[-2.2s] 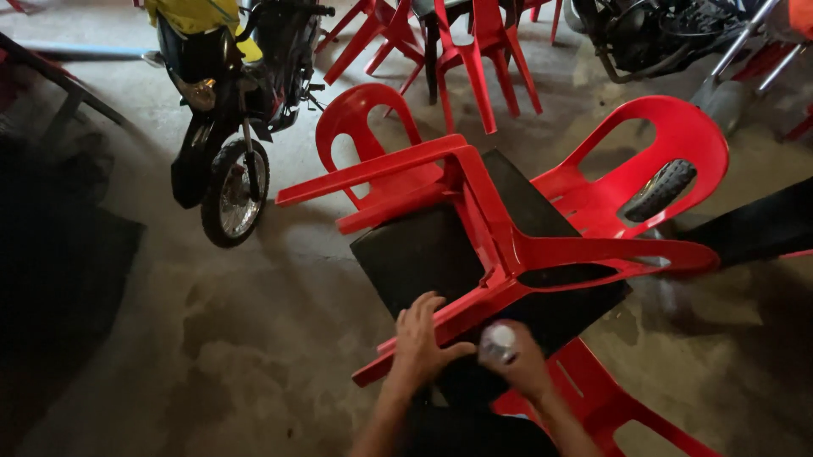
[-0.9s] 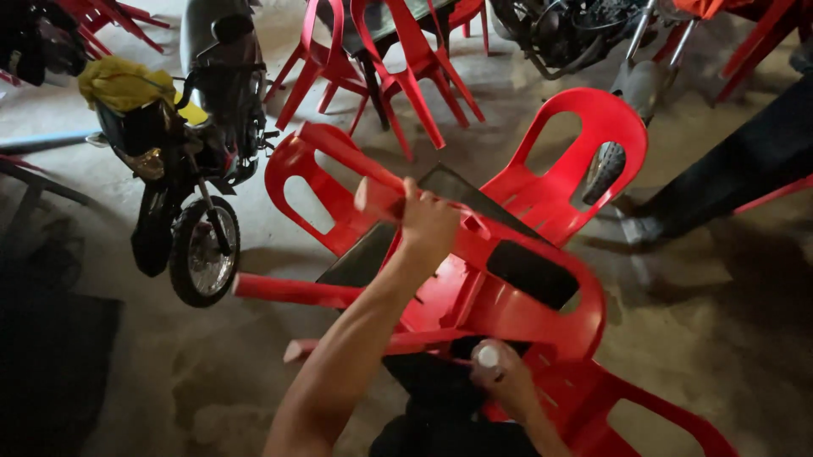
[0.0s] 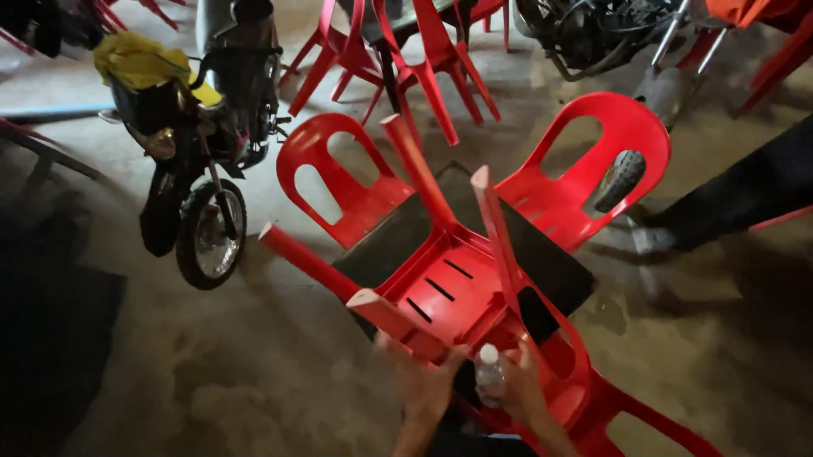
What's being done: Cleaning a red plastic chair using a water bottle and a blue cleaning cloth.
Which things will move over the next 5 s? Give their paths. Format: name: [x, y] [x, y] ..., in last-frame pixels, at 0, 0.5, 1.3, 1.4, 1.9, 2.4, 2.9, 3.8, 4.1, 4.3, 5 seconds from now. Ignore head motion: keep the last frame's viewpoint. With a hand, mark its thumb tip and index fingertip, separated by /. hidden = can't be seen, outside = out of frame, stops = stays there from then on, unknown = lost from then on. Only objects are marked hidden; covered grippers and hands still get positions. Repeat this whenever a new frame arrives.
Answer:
red plastic chair: [451, 292] [441, 273] [435, 263] stops
clear plastic water bottle: [490, 374] [483, 380] [457, 398] [453, 392] [456, 373] [390, 140] [406, 218] [568, 272] [552, 292] [543, 305] [543, 305]
blue cleaning cloth: [462, 336] [462, 336] [462, 336] [462, 336] [462, 336] [455, 326] [459, 358] [460, 316] [473, 338] [474, 343] [500, 320]
left hand: [453, 342]/[404, 323] [396, 252]/[359, 222] [396, 221]/[363, 187] [391, 232]/[355, 209] [462, 353]/[466, 346] [455, 340]/[452, 326] [442, 342]/[445, 338] [459, 325]/[470, 303] [469, 323]/[465, 315] [461, 325]/[463, 324] [486, 350]/[484, 338]
right hand: [481, 360]/[491, 342] [466, 384]/[481, 349] [469, 383]/[483, 360] [471, 376]/[490, 353] [490, 377]/[517, 368] [506, 186]/[518, 156] [523, 246]/[510, 221] [545, 286]/[570, 271] [530, 303]/[558, 296] [523, 327]/[567, 311] [521, 314]/[519, 307]

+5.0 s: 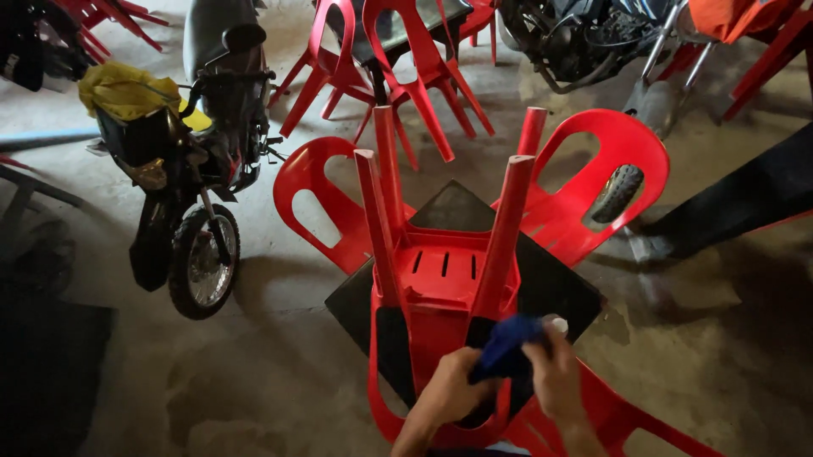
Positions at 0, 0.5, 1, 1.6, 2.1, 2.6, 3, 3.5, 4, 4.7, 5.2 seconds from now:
blue cleaning cloth: [508, 347] [488, 352] [511, 190] [524, 176] [520, 169] [522, 165] [523, 207] [523, 217] [520, 281] [481, 331] [504, 278]
left hand: [497, 383]/[494, 369] [489, 343]/[480, 340] [481, 276]/[481, 256] [476, 274]/[479, 257] [478, 279]/[479, 256] [479, 278]/[480, 255] [478, 278]/[479, 253] [480, 276]/[479, 253] [481, 281]/[487, 253] [476, 279]/[482, 244] [494, 244]/[489, 224]
right hand: [529, 340]/[527, 331] [497, 369]/[498, 343] [498, 215]/[521, 196] [501, 199]/[516, 183] [507, 183]/[512, 162] [511, 168]/[512, 161] [534, 200]/[527, 197] [493, 220]/[500, 208] [502, 285]/[499, 271] [479, 334]/[486, 328] [496, 289]/[503, 270]

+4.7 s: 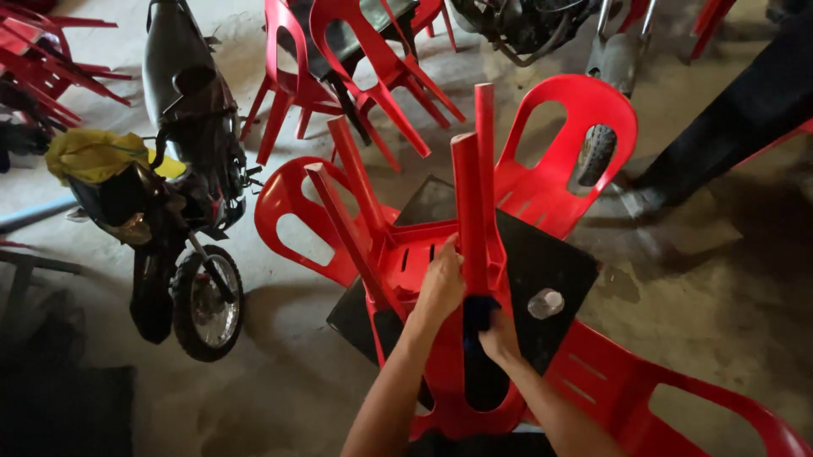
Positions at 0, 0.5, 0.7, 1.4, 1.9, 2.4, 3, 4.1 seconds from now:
red plastic chair: [434, 272] [433, 268] [432, 272] [420, 277] [418, 272] [410, 276] [410, 276] [417, 275]
blue cleaning cloth: [479, 317] [487, 262] [491, 295] [471, 160] [468, 170] [488, 273] [435, 279] [436, 151]
left hand: [457, 269]/[455, 234] [464, 232]/[455, 213] [468, 237]/[460, 217] [469, 247]/[456, 227] [457, 251]/[433, 220] [453, 295]/[444, 275] [406, 269]/[412, 251] [411, 140]/[424, 136]
right hand: [479, 320]/[485, 313] [483, 274]/[486, 254] [495, 309]/[497, 285] [462, 158]/[461, 162] [472, 162]/[462, 159] [481, 292]/[477, 282] [440, 338]/[444, 307] [471, 204]/[464, 199]

